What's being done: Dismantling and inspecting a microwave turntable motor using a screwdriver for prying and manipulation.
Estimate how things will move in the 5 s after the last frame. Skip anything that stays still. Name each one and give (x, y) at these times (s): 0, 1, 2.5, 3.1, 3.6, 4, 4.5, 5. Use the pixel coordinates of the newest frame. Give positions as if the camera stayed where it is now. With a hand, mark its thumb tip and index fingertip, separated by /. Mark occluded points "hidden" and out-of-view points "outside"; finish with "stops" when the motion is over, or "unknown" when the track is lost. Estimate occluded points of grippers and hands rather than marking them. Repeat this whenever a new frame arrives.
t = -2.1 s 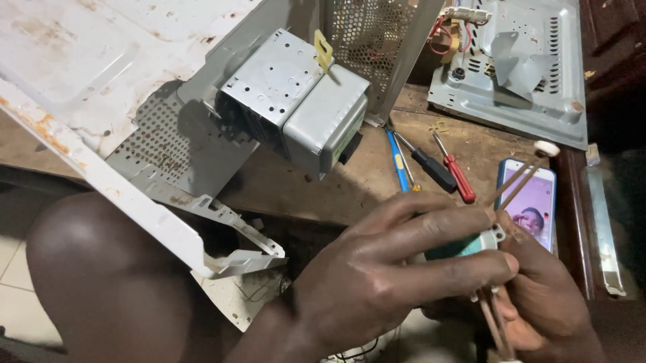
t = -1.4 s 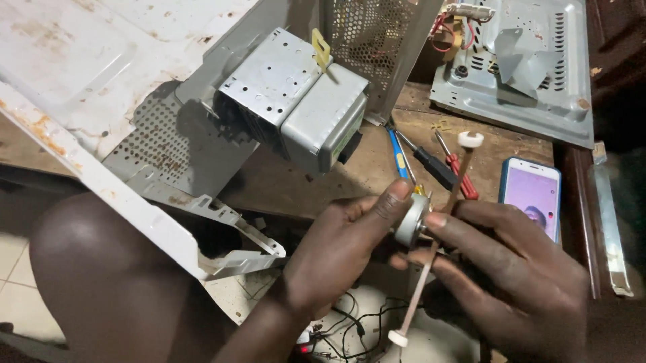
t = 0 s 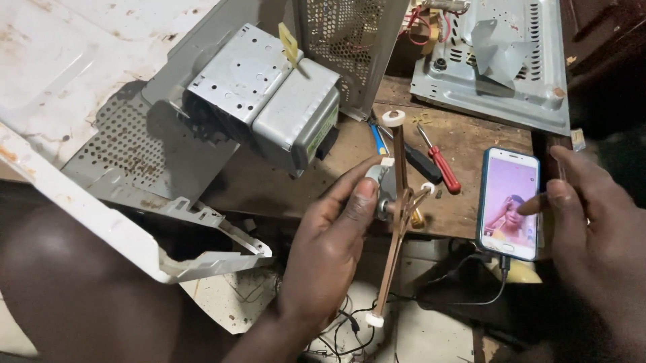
round metal turntable motor: (382, 190) (363, 205) (359, 217) (366, 205) (398, 214) (452, 227) (450, 213) (416, 215)
brown three-arm roller support with white wheels: (401, 210) (379, 209) (380, 228) (388, 210) (430, 201) (462, 209) (472, 200) (440, 205)
left hand: (369, 188)/(381, 156) (354, 171)/(375, 228) (360, 170)/(401, 178) (339, 176)/(386, 178) (405, 220)/(410, 175) (460, 255)/(459, 192) (437, 252)/(463, 191) (431, 234)/(428, 177)
right hand: (553, 184)/(555, 148) (567, 185)/(544, 186) (384, 264)/(388, 206) (382, 236)/(396, 194) (421, 219)/(437, 168) (468, 205)/(461, 167) (482, 194)/(444, 207) (450, 211)/(416, 185)

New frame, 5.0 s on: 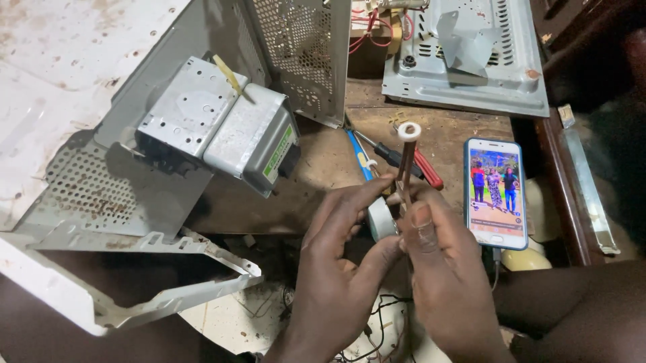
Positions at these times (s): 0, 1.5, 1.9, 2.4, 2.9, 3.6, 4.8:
round metal turntable motor: (382, 220) (385, 278) (371, 288) (383, 301) (377, 289) (381, 291) (381, 295)
brown three-arm roller support with white wheels: (406, 207) (411, 304) (400, 288) (418, 292) (411, 278) (412, 277) (414, 283)
left hand: (398, 237)/(389, 181) (390, 282)/(431, 285) (378, 260)/(420, 285) (401, 258)/(429, 280) (389, 249)/(418, 271) (390, 248)/(418, 270) (397, 255)/(424, 274)
right hand: (415, 212)/(386, 187) (505, 209)/(460, 199) (487, 196)/(470, 199) (482, 186)/(464, 176) (494, 178)/(541, 151) (471, 177)/(520, 169) (467, 182)/(531, 141)

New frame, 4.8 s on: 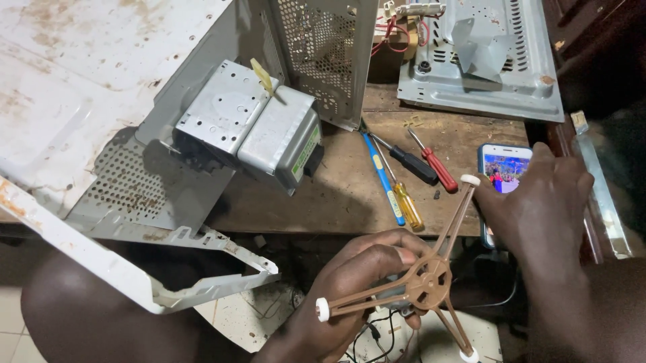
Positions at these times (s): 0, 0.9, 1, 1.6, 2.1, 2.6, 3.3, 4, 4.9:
round metal turntable motor: (396, 292) (386, 273) (381, 267) (366, 241) (349, 228) (362, 231) (356, 237) (428, 298) (370, 245)
brown three-arm roller support with white wheels: (428, 281) (413, 254) (407, 246) (383, 219) (372, 217) (384, 234) (374, 246) (449, 305) (394, 264)
left hand: (412, 253)/(438, 273) (386, 244)/(411, 250) (381, 230)/(415, 234) (341, 192)/(392, 201) (324, 198)/(368, 221) (337, 190)/(382, 225) (347, 194)/(382, 235) (430, 254)/(452, 264) (334, 206)/(372, 211)
right hand: (477, 186)/(542, 146) (495, 170)/(533, 159) (497, 170)/(540, 151) (428, 222)/(421, 207) (412, 309)/(402, 279) (396, 326)/(384, 298) (357, 323)/(360, 289) (479, 209)/(483, 178) (427, 353)/(398, 306)

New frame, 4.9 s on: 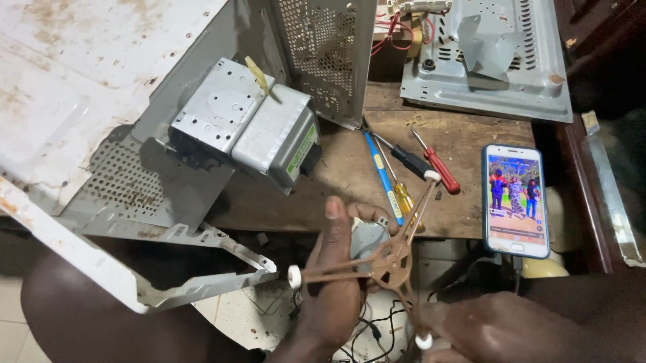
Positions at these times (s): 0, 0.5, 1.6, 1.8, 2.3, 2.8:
round metal turntable motor: (368, 243) (382, 247) (362, 248) (359, 244) (393, 277) hidden
brown three-arm roller support with white wheels: (393, 263) (404, 260) (389, 266) (385, 261) (425, 305) hidden
left hand: (332, 204)/(372, 209) (357, 209)/(399, 241) (337, 208)/(388, 216) (332, 202)/(388, 218) (412, 279)/(429, 264) unknown
right hand: (424, 353)/(397, 305) (368, 335)/(401, 327) (446, 236)/(411, 238) (424, 271)/(392, 268) (436, 322)/(466, 348) (463, 350)/(427, 329)

